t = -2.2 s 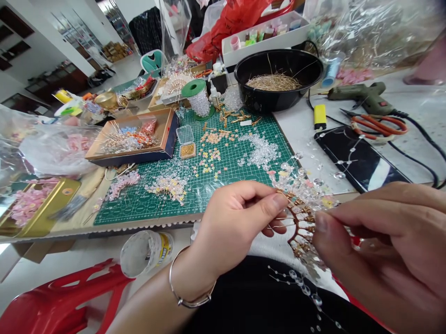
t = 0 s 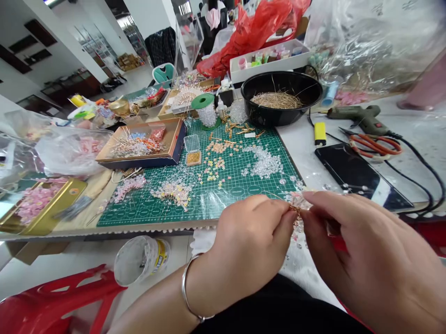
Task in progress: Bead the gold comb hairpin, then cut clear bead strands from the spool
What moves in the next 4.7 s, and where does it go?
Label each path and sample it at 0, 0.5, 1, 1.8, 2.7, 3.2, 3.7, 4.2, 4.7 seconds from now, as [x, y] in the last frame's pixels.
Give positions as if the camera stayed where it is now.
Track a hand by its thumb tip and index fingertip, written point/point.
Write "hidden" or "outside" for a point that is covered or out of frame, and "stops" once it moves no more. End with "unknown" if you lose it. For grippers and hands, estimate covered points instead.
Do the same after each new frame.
gold comb hairpin with flowers and clear bead strands: [298, 213] [346, 272] [362, 300] [341, 280] [249, 149] [249, 78] [265, 64] [276, 50] [281, 34]
red-handled cutting pliers: [372, 145] [372, 145] [372, 145] [372, 145] [376, 140] [359, 112] [339, 78] [335, 38] [306, 79]
left hand: [293, 216]/[292, 225] [332, 272]/[336, 275] [344, 287]/[357, 297] [326, 256]/[319, 271] [227, 145]/[233, 147] [241, 72]/[246, 81] [263, 54]/[267, 63] [261, 45]/[263, 39] [267, 39]/[277, 34]
right hand: [302, 221]/[290, 204] [338, 194]/[314, 195] [351, 264]/[332, 250] [281, 201]/[286, 202] [388, 146]/[394, 152] unknown

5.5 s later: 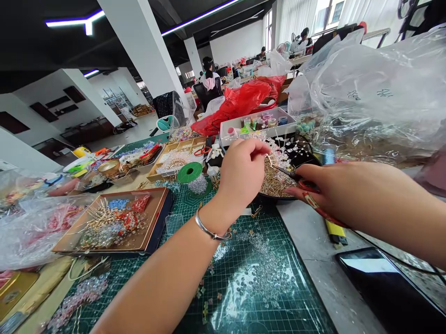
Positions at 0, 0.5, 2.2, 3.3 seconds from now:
gold comb hairpin with flowers and clear bead strands: [273, 155] [273, 155] [308, 272] hidden
red-handled cutting pliers: [305, 188] [303, 189] outside hidden
left hand: [258, 156]/[271, 153] [259, 152]/[272, 152] [263, 305]/[257, 283] unknown
right hand: [307, 191]/[308, 184] [312, 190]/[313, 187] outside/[398, 254] unknown

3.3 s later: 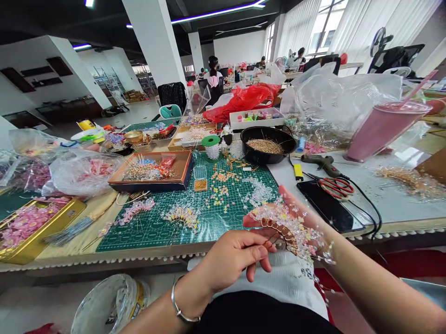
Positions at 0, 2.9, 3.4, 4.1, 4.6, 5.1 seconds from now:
gold comb hairpin with flowers and clear bead strands: [286, 229] [180, 102] hidden hidden hidden hidden
yellow and pastel beaded fan hairpin: [183, 217] [183, 217] [183, 217] [183, 217] [180, 216] [172, 209]
left hand: [269, 252]/[277, 264] [156, 93]/[162, 96] unknown

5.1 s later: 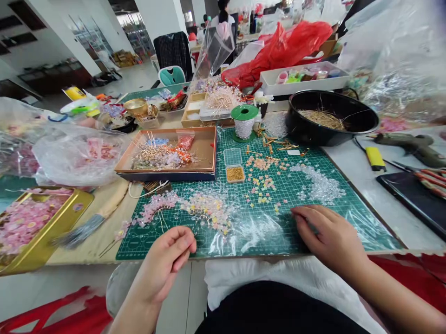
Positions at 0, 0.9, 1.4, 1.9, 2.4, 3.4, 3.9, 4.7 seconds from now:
yellow and pastel beaded fan hairpin: [208, 212] [203, 215] [203, 215] [177, 205] [152, 205] [94, 213] [58, 235] [82, 217]
left hand: [193, 234]/[193, 243] [189, 234]/[186, 242] [187, 237]/[186, 242] [169, 235]/[170, 239] [137, 245]/[139, 250] [77, 262]/[72, 270] [56, 272]/[61, 271] [81, 243]/[89, 239]
right hand: [297, 220]/[291, 211] [298, 220]/[291, 208] [292, 210]/[282, 205] [236, 211]/[227, 204] [214, 212]/[214, 214] [171, 236]/[173, 236] [172, 227]/[178, 224] [227, 223]/[226, 216]

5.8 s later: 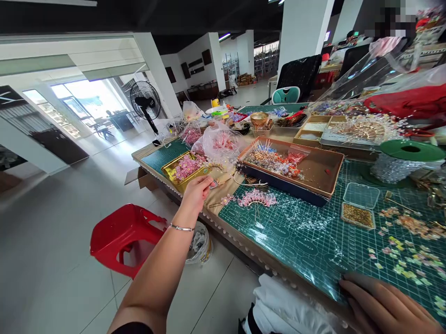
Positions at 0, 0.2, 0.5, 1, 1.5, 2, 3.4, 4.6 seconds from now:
yellow and pastel beaded fan hairpin: [222, 171] [223, 174] [231, 179] [230, 177] [230, 177] hidden hidden hidden
pink beaded fan hairpin: [256, 199] [256, 199] [256, 199] [260, 197] [263, 196] [266, 186] [238, 178] [252, 176]
left hand: [213, 179]/[213, 181] [221, 181]/[219, 185] [226, 184]/[223, 189] [252, 206]/[250, 193] [253, 199]/[253, 191] [256, 189]/[262, 180] [231, 178]/[236, 170] [309, 233]/[323, 225]

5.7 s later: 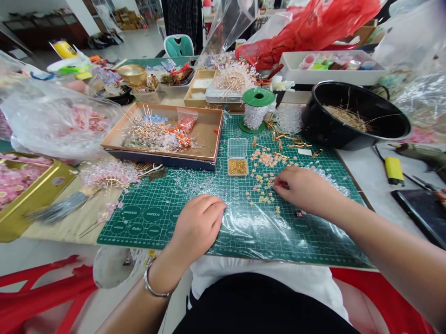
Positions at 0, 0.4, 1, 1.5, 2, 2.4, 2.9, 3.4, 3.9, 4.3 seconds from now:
right hand: [276, 184]/[277, 188] [276, 196]/[267, 195] [285, 204]/[274, 203] [292, 199]/[284, 196] [274, 188]/[271, 188] [289, 203]/[287, 204] [256, 189]/[257, 189] [260, 183]/[262, 187] [296, 207]/[290, 204] [276, 188]/[274, 189]

